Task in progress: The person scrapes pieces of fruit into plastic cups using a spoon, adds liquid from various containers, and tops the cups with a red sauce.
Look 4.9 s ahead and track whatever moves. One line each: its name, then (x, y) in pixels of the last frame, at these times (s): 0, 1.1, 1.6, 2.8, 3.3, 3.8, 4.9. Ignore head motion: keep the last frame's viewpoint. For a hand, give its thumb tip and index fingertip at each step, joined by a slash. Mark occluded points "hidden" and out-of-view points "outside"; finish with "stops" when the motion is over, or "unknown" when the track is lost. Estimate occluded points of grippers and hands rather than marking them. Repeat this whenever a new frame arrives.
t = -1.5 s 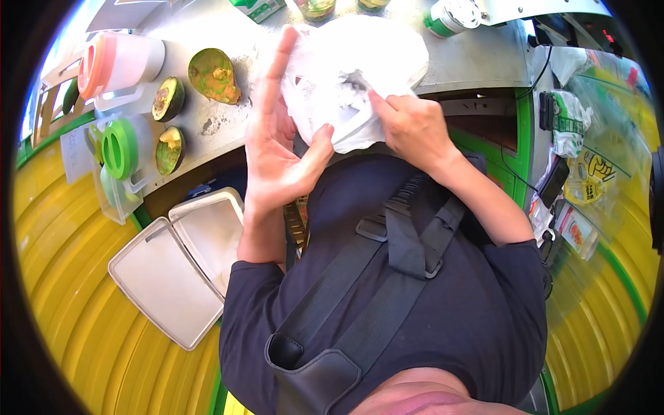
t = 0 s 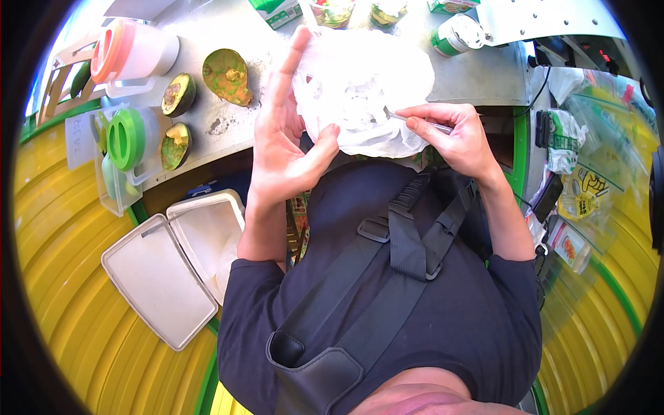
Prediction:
white plastic bag of ice: (363, 91) (351, 82) (353, 85) (373, 102) (367, 95) (358, 87) (340, 84)
metal spoon: (399, 117) outside (369, 106) (392, 128) (363, 109) (368, 111) outside
left hand: (333, 125)/(298, 35) (325, 121)/(289, 37) (334, 128)/(305, 41) (344, 143)/(321, 53) (337, 136)/(309, 46) (322, 127)/(290, 30) (306, 128)/(274, 48)
right hand: (412, 123)/(401, 115) outside (393, 130)/(375, 113) (409, 153)/(408, 148) (376, 125)/(371, 118) (379, 119)/(370, 108) (378, 3)/outside

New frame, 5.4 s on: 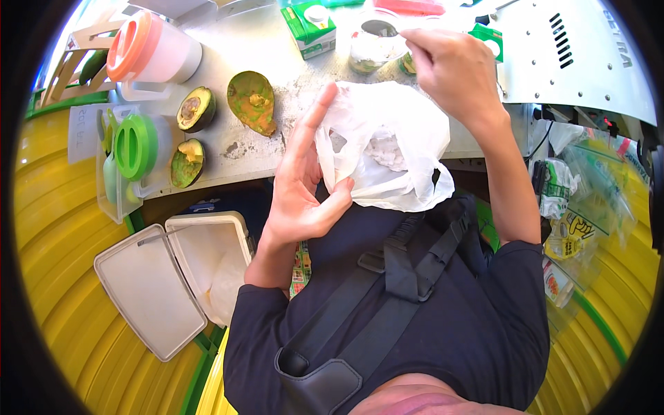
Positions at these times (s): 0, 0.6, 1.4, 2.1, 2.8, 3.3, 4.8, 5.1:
white plastic bag of ice: (386, 143) (387, 143) (396, 152) (391, 152) (378, 146) (373, 144) (193, 332) (189, 343)
metal spoon: (389, 31) (380, 150) (385, 167) (384, 174) (449, 103) (397, 22) (407, 16) (358, 17)
left hand: (350, 181)/(326, 90) (359, 182)/(349, 86) (376, 199)/(369, 110) (367, 193)/(358, 100) (341, 177)/(312, 86) (334, 184)/(311, 125) (199, 343)/(184, 346) (189, 350)/(179, 352)
right hand: (417, 44)/(409, 35) (392, 177)/(389, 164) (398, 183)/(394, 172) (399, 186)/(390, 174) (479, 128)/(466, 110) (425, 46)/(416, 33) (427, 40)/(420, 24) (393, 45)/(390, 30)

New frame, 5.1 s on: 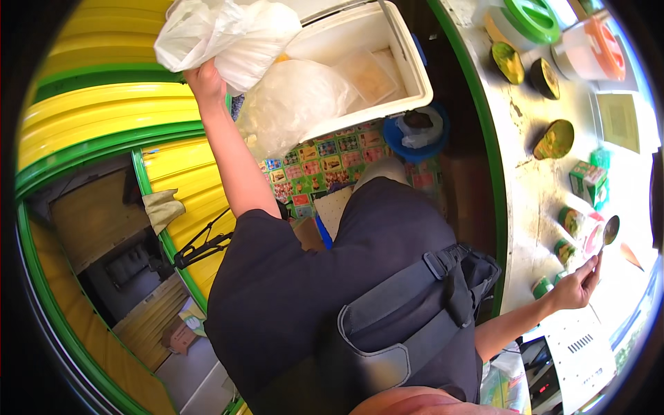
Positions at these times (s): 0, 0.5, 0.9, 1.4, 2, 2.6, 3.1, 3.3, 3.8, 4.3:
white plastic bag of ice: (228, 39) (268, 72) (272, 84) stops
metal spoon: (608, 237) (608, 206) (607, 210) (583, 215) (570, 211) (572, 242) (558, 287) (554, 289) (551, 288) (547, 319)
clear plastic tub of yellow fruit: (368, 79) (368, 79) (368, 79) (369, 81) (369, 69) (376, 58) (542, 229) (545, 250) stops
translucent plastic tub lid: (368, 76) (368, 76) (368, 76) (369, 77) (371, 65) (376, 52) (549, 234) (551, 258) (543, 241) (617, 256)
left hand: (215, 42)/(205, 28) (248, 88)/(248, 72) (249, 81)/(240, 54) (370, 96)/(369, 97) (365, 74)/(369, 80) (360, 79)/(359, 87) (525, 251)/(523, 248) (526, 269)/(514, 267) (553, 222)/(562, 193) (630, 232)/(634, 222)
right hand: (595, 258)/(600, 253) (598, 235)/(601, 229) (595, 237)/(599, 232) (573, 248)/(581, 239) (562, 242)/(572, 233) (558, 273)/(568, 264) (542, 306)/(540, 296) (537, 303)/(536, 294) (537, 300)/(534, 292) (532, 321)/(533, 312)

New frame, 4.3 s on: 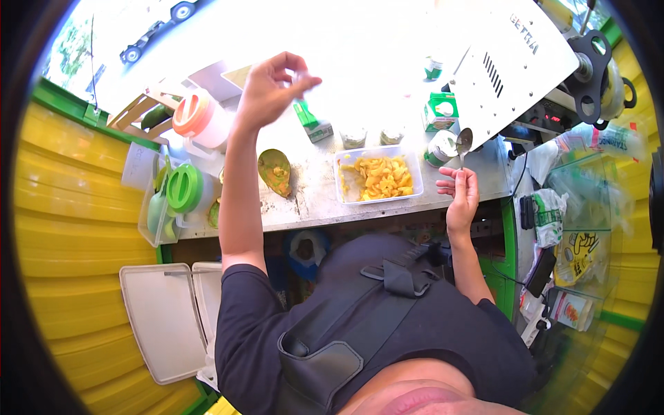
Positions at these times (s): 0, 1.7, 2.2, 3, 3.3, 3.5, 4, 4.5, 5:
metal spoon: (463, 148) (385, 158) (378, 161) (374, 178) (393, 189) (379, 192) (364, 167) (369, 181) (379, 179)
translucent plastic tub lid: (348, 88) (363, 70) stops
right hand: (462, 172)/(453, 171) (404, 172)/(406, 172) (391, 170)/(393, 171) (387, 184)/(390, 185) (408, 187)/(410, 186) (392, 189)/(392, 190) (381, 171)/(383, 171) (381, 181)/(381, 181) (395, 176)/(394, 178)

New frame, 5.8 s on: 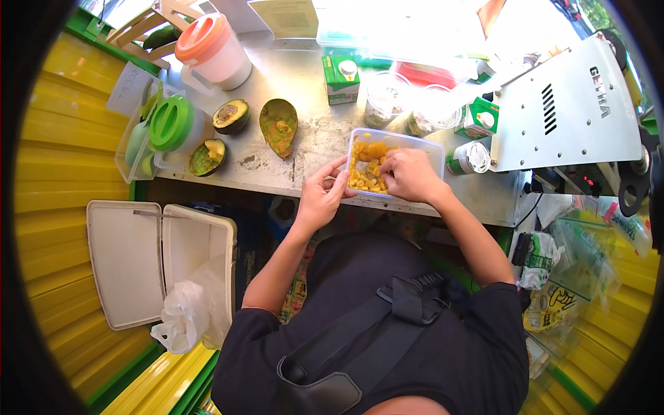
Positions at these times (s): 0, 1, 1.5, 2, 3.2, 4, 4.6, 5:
metal spoon: (378, 168) (381, 154) (374, 173) (379, 167) (400, 94) (378, 161) (387, 171) (400, 167)
right hand: (389, 177)/(387, 176) (401, 169)/(398, 162) (387, 178)/(384, 178) (396, 170)/(391, 168) (422, 126)/(418, 108) (401, 172)/(399, 171) (404, 172)/(397, 171) (420, 170)/(414, 167)

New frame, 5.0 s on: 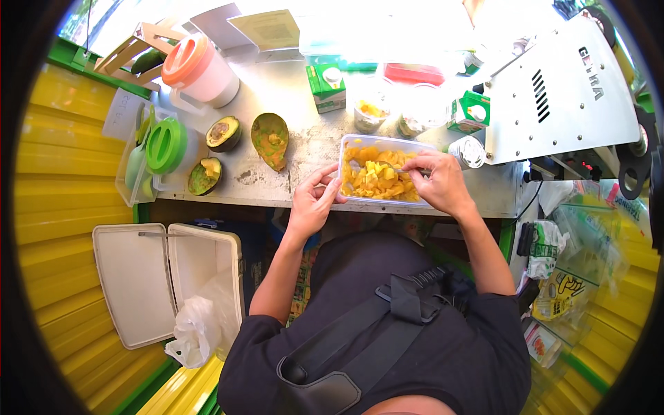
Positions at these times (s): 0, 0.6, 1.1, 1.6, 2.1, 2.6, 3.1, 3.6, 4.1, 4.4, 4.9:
metal spoon: (394, 169) (387, 169) (436, 111) (378, 163) (367, 146) (368, 179) (393, 167) (383, 97) (365, 154) (370, 155) (376, 170)
right hand: (415, 171)/(409, 168) (410, 169)/(403, 166) (458, 136)/(454, 121) (409, 166)/(401, 162) (386, 164)/(382, 159) (386, 173)/(380, 174) (412, 167)/(407, 165) (413, 120)/(403, 106) (393, 172)/(390, 169) (388, 168)/(390, 168) (401, 185)/(402, 183)

